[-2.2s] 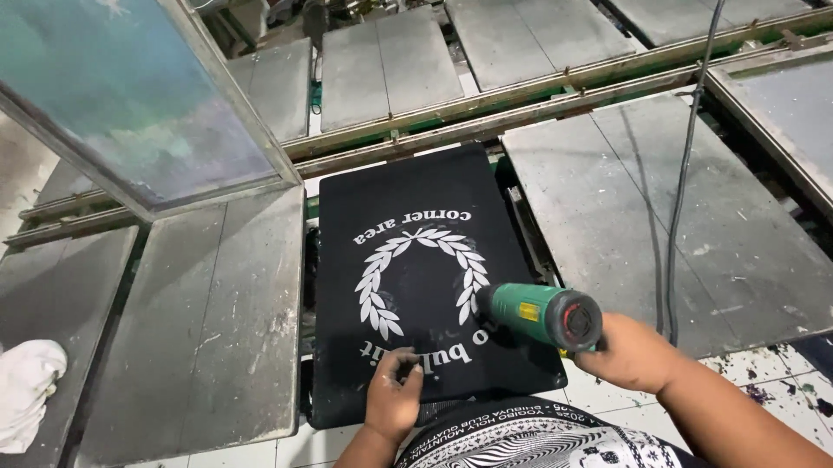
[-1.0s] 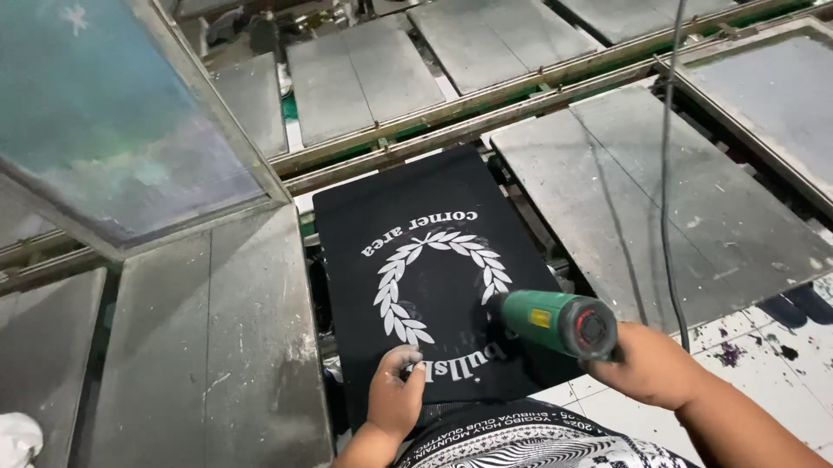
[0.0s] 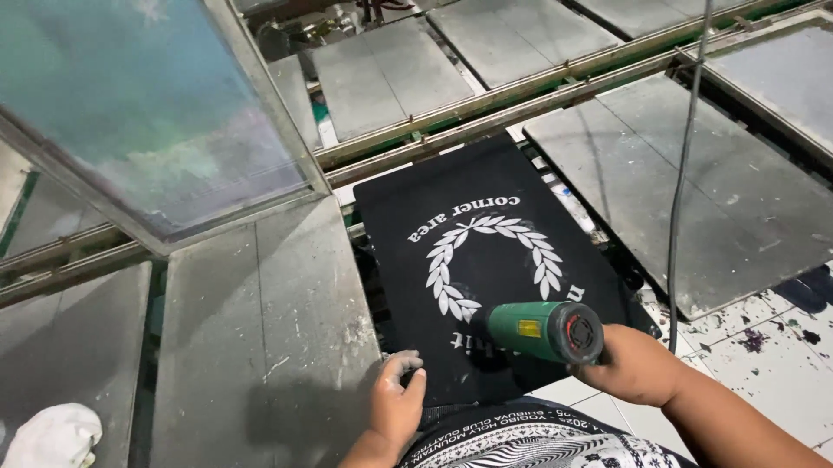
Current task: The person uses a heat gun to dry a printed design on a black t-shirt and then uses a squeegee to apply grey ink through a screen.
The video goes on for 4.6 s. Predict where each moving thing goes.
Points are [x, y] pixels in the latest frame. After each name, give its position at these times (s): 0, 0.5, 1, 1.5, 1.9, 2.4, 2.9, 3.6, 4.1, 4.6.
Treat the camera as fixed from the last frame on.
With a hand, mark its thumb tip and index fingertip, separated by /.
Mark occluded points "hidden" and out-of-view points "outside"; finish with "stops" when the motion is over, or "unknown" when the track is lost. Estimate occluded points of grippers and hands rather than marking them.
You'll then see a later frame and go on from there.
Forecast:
green heat gun: [540, 330] [520, 336] [521, 317] [534, 315] [565, 285] [543, 287] [560, 269] [616, 245] [612, 272] [599, 262]
left hand: [418, 373]/[420, 367] [411, 376]/[414, 370] [406, 377]/[409, 373] [432, 364]/[434, 359] [462, 358]/[462, 350] [469, 381]/[469, 376] [480, 392]/[478, 385] [484, 369]/[482, 363] [465, 355]/[465, 350] [454, 349]/[456, 344]
right hand: [573, 367]/[576, 366] [553, 375]/[549, 359] [549, 356]/[549, 338] [564, 349]/[563, 339] [594, 321]/[585, 312] [578, 313]/[570, 304] [594, 295]/[580, 287] [649, 276]/[639, 271] [647, 308]/[642, 296] [611, 300]/[619, 279]

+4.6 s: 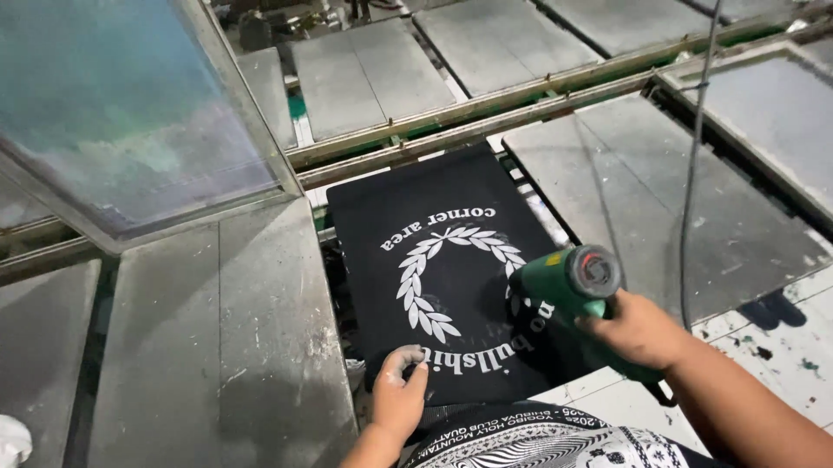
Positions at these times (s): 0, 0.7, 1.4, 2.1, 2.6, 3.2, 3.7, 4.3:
green heat gun: [569, 282] [566, 258] [489, 221] [455, 237] [484, 289] [477, 336] [445, 366] [417, 341]
left hand: [421, 366]/[423, 361] [425, 354]/[428, 344] [419, 366]/[421, 355] [416, 362]/[419, 354] [425, 356]/[427, 349] [403, 343]/[419, 344] [422, 350]/[433, 347] [407, 349]/[407, 313]
right hand: [580, 321]/[588, 300] [574, 293]/[575, 279] [496, 253]/[500, 237] [470, 270]/[464, 254] [507, 327]/[500, 316] [508, 366]/[485, 332] [479, 399]/[463, 351] [530, 381]/[545, 342]

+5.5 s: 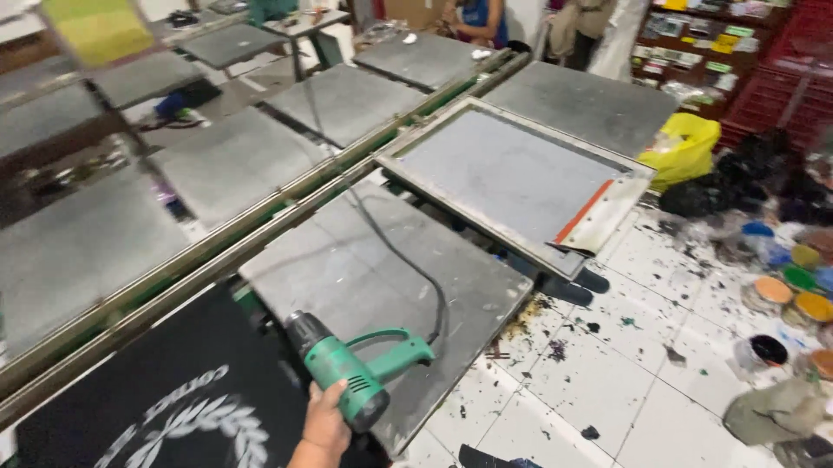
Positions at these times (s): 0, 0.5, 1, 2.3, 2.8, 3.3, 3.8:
green heat gun: [346, 372] [356, 326] [359, 315] [392, 302] stops
left hand: [343, 379]/[333, 371] [345, 333]/[347, 335] [365, 332]/[334, 348] unknown

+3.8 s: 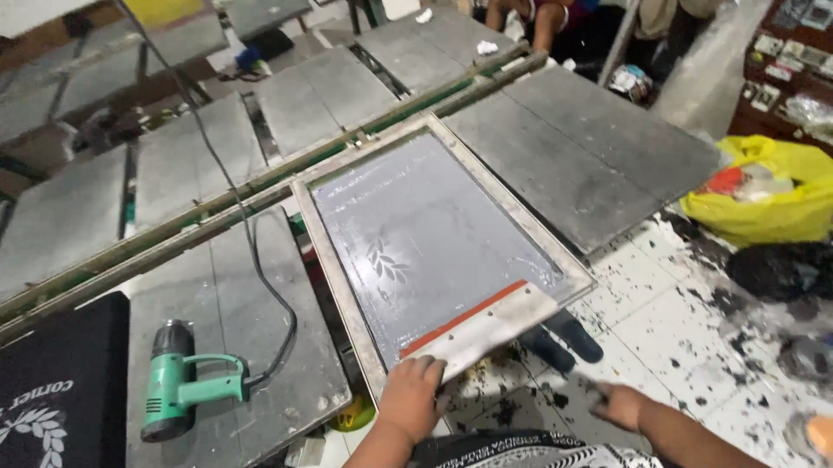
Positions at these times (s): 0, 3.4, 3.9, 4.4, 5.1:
left hand: [446, 402]/[442, 365] [442, 385]/[433, 365] [440, 400]/[438, 370] [425, 396]/[434, 378] [439, 405]/[423, 381]
right hand: [592, 410]/[589, 389] [701, 401]/[706, 390] [599, 382]/[606, 370] [645, 440]/[633, 431] [577, 280]/[573, 274]

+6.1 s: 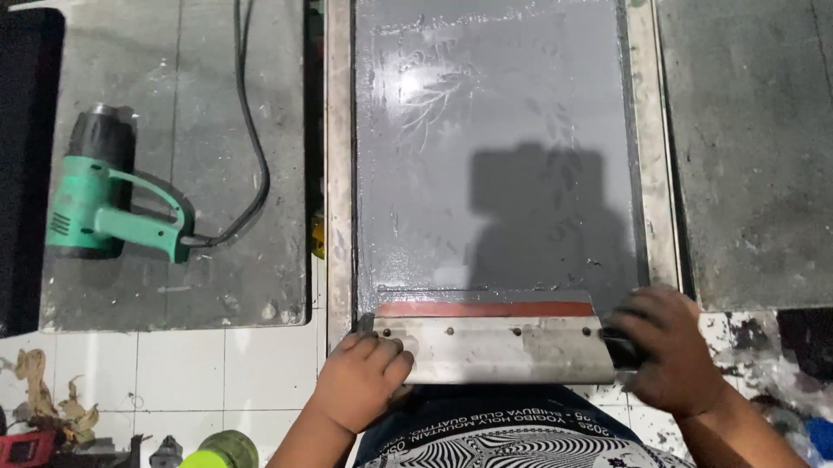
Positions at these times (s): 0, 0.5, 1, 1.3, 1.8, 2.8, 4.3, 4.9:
metal squeegee with orange blade: [492, 344] [495, 286] [492, 303] [492, 311] [498, 313] [488, 279] [482, 315] [482, 314]
left hand: [414, 379]/[404, 356] [398, 295]/[375, 258] [373, 310]/[379, 282] [373, 316]/[379, 290] [378, 319]/[379, 295] [366, 293]/[357, 264] [374, 322]/[362, 300] [366, 326]/[362, 299]
right hand: [609, 384]/[607, 320] [598, 309]/[612, 266] [600, 326]/[605, 294] [600, 337]/[608, 304] [596, 331]/[607, 302] [587, 292]/[616, 247] [566, 328]/[600, 299] [565, 331]/[594, 295]

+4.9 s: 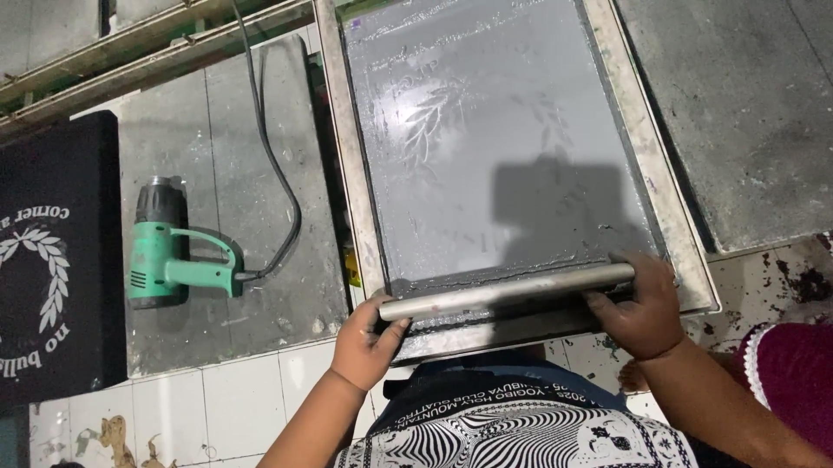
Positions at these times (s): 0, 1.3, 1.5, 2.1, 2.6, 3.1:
left hand: [404, 323]/[396, 300] [412, 317]/[396, 300] [410, 319]/[396, 301] [404, 320]/[379, 291] [424, 318]/[415, 292] [428, 315]/[416, 295]
right hand: [590, 295]/[612, 256] [596, 291]/[619, 258] [595, 292]/[615, 259] [596, 276]/[603, 243] [588, 281]/[594, 250] [710, 338]/[697, 332]

